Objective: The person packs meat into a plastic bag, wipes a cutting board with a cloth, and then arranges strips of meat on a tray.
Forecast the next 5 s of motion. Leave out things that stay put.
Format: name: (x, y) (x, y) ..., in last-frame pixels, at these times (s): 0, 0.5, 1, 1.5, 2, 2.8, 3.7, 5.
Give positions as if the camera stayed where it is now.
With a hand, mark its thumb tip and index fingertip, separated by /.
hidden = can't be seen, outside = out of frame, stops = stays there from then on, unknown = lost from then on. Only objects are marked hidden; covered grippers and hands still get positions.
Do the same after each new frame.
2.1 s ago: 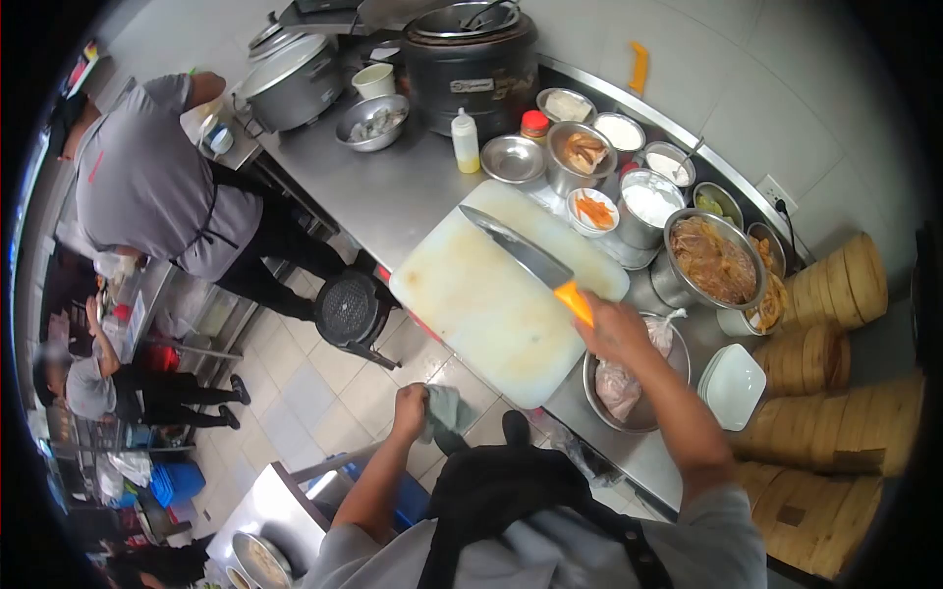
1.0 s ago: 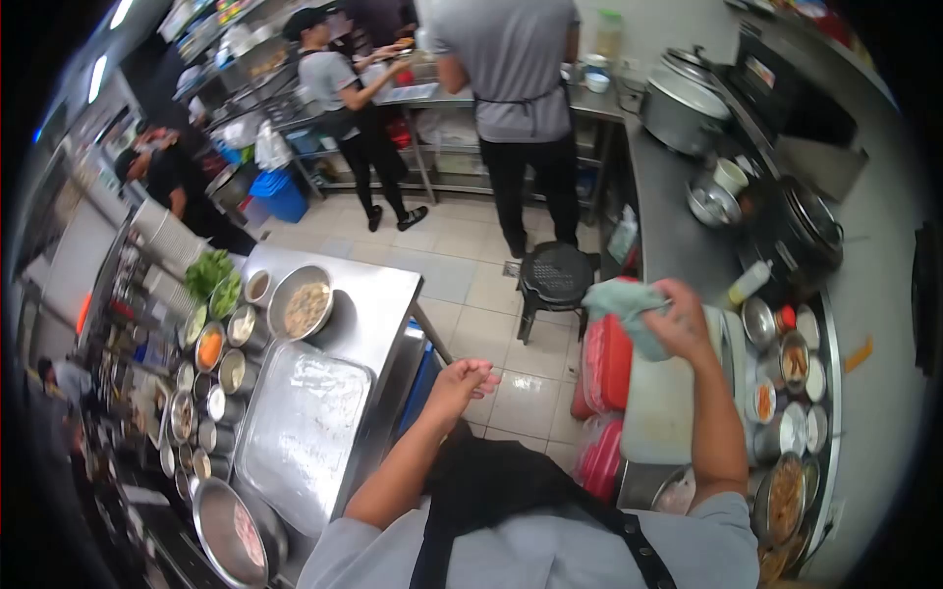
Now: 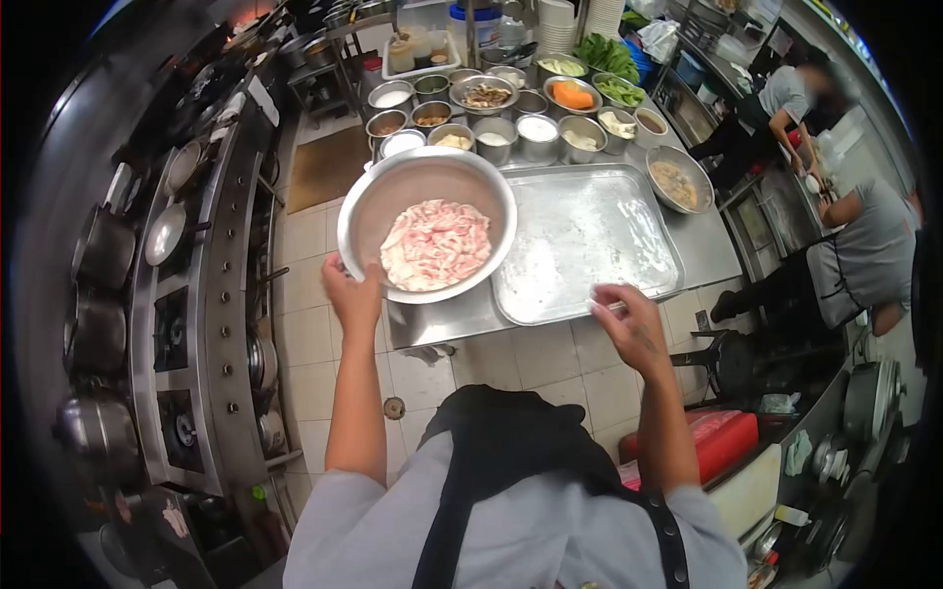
raw pork belly strip: hidden hidden (417, 211) (402, 184) (408, 166) (645, 191) (629, 233) (656, 223)
raw pork belly strip: hidden hidden hidden hidden hidden hidden (556, 200) (600, 203)
left hand: (365, 259)/(347, 252) (354, 253)/(343, 252) (367, 230)/(341, 210) (403, 200)/(395, 199) (389, 169)/(393, 168) (628, 155)/(623, 158) (550, 182)/(547, 186) (642, 199)/(643, 197)
right hand: (598, 306)/(600, 288) (442, 220)/(441, 218) (431, 209)/(426, 202) (421, 181)/(425, 176) (435, 174)/(437, 173) (654, 207)/(647, 208) (658, 244)/(650, 248) (673, 235)/(665, 237)

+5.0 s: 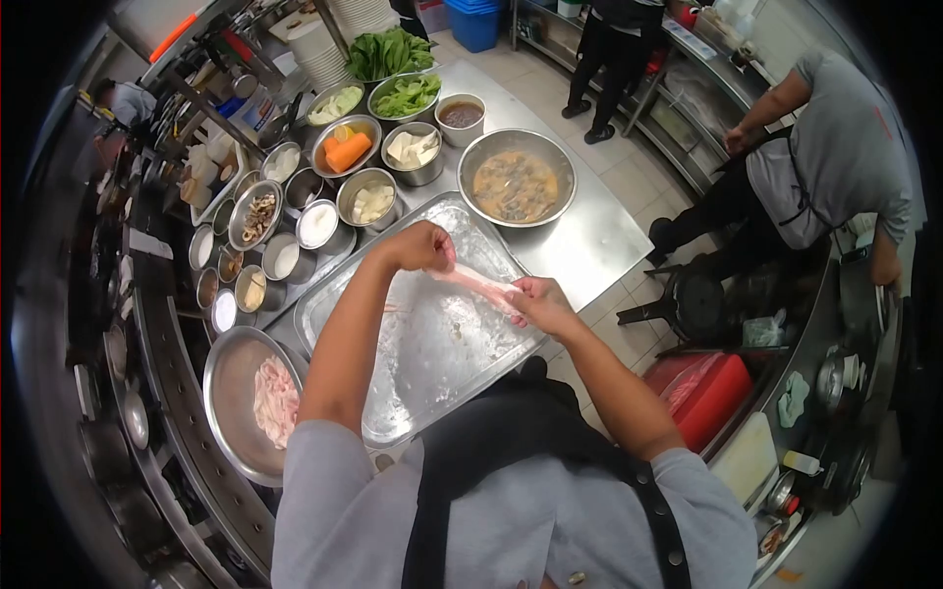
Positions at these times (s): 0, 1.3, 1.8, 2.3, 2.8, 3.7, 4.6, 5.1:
raw pork belly strip: (392, 308) (380, 311) (354, 332) (404, 314) (460, 298) (485, 283) (474, 273) (474, 273)
left hand: (449, 264)/(450, 258) (360, 322)/(353, 322) (356, 328)/(356, 327) (405, 317)/(399, 311) (444, 284)/(442, 279) (462, 247)/(459, 241) (295, 404)/(293, 387) (208, 390)/(214, 379)
right hand: (507, 291)/(504, 291) (416, 315)/(411, 307) (360, 330)/(366, 323) (413, 323)/(427, 320) (482, 312)/(483, 306) (517, 322)/(527, 312) (317, 436)/(318, 414) (229, 417)/(225, 393)

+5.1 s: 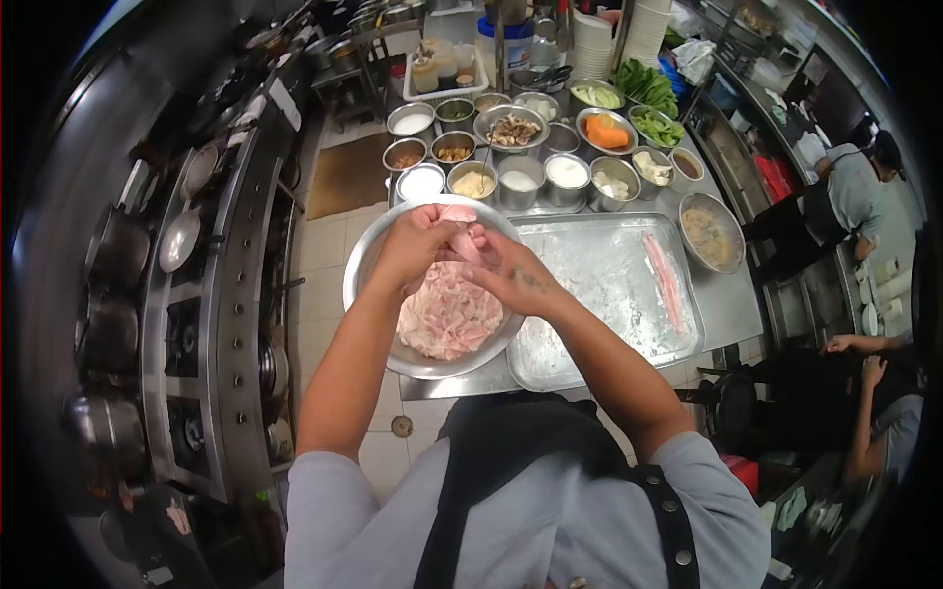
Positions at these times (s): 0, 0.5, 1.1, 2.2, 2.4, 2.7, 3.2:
raw pork belly strip: (463, 236) (564, 225) (673, 274) (653, 275) (655, 277) (662, 291) (658, 275)
left hand: (464, 220)/(469, 217) (575, 207)/(564, 196) (673, 249)/(663, 241) (644, 243)/(637, 233) (639, 230)/(630, 217) (650, 276)/(649, 257) (656, 267)/(647, 234)
right hand: (471, 261)/(473, 238) (569, 253)/(563, 240) (668, 274)/(659, 273) (659, 304)/(658, 298) (658, 311)/(657, 310) (667, 325)/(667, 325) (639, 318)/(641, 314)

